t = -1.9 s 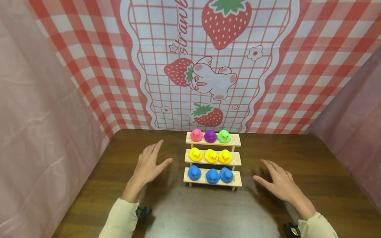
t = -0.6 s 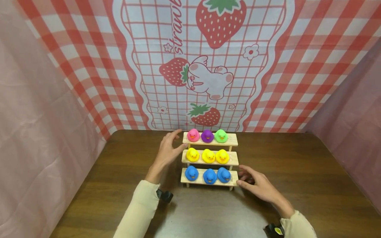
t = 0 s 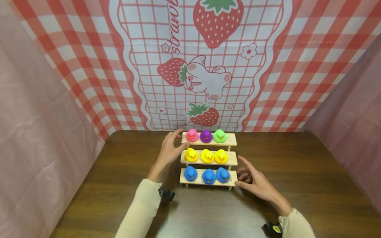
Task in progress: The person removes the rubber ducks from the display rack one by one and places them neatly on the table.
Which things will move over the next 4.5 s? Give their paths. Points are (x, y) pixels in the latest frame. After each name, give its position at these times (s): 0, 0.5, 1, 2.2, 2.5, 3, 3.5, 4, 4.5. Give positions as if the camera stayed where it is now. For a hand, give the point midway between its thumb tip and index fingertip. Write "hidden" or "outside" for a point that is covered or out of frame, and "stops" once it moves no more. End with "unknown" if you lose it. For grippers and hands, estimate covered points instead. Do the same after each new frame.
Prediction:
pink rubber duck: (192, 136) (192, 136) (192, 136) (188, 134) (183, 134) (175, 136) (170, 142) (171, 148) (172, 151)
left hand: (192, 136) (193, 136) (197, 135) (194, 134) (189, 133) (182, 135) (177, 141) (177, 148) (178, 150)

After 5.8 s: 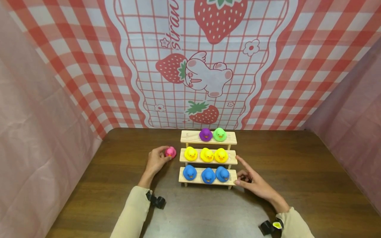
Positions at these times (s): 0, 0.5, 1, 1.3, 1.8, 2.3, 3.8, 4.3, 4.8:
left hand: (176, 152) (176, 152) (174, 148) (178, 142) (190, 135) (200, 132) (213, 134) (212, 134) (208, 132)

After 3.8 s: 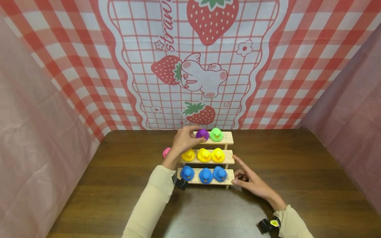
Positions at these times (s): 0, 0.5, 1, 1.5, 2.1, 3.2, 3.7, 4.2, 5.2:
purple rubber duck: (202, 135) (201, 135) (198, 133) (188, 131) (171, 133) (156, 147) (155, 152) stops
left hand: (209, 134) (208, 134) (205, 132) (194, 131) (177, 132) (162, 147) (162, 151) stops

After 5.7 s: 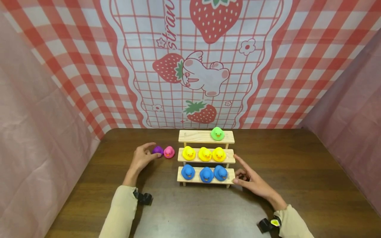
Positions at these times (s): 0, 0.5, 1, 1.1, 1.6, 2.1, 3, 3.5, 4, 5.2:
left hand: (164, 149) (171, 141) (185, 135) (188, 135) (201, 132) (210, 131) (221, 132) (224, 132) (224, 133) (219, 130)

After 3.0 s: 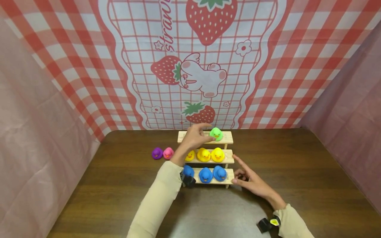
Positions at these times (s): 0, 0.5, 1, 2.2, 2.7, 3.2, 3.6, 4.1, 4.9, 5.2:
green rubber duck: (216, 135) (216, 134) (216, 134) (210, 132) (201, 131) (187, 130) (178, 131) (164, 135) (150, 143) (147, 146)
left hand: (219, 133) (222, 133) (223, 133) (217, 131) (208, 130) (194, 128) (185, 130) (170, 134) (157, 142) (153, 146)

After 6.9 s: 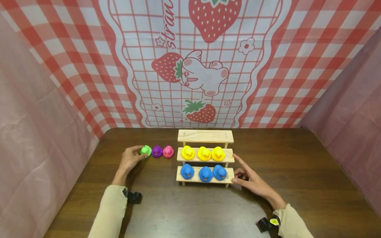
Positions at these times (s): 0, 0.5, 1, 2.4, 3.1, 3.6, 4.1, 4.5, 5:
yellow rubber duck: (188, 153) (188, 153) (188, 153) (188, 153) (188, 153) (185, 152) (180, 151) (174, 151) (168, 153)
left hand: (152, 150) (151, 149) (158, 145) (191, 151) (196, 153) (193, 150) (188, 150) (182, 151) (176, 153)

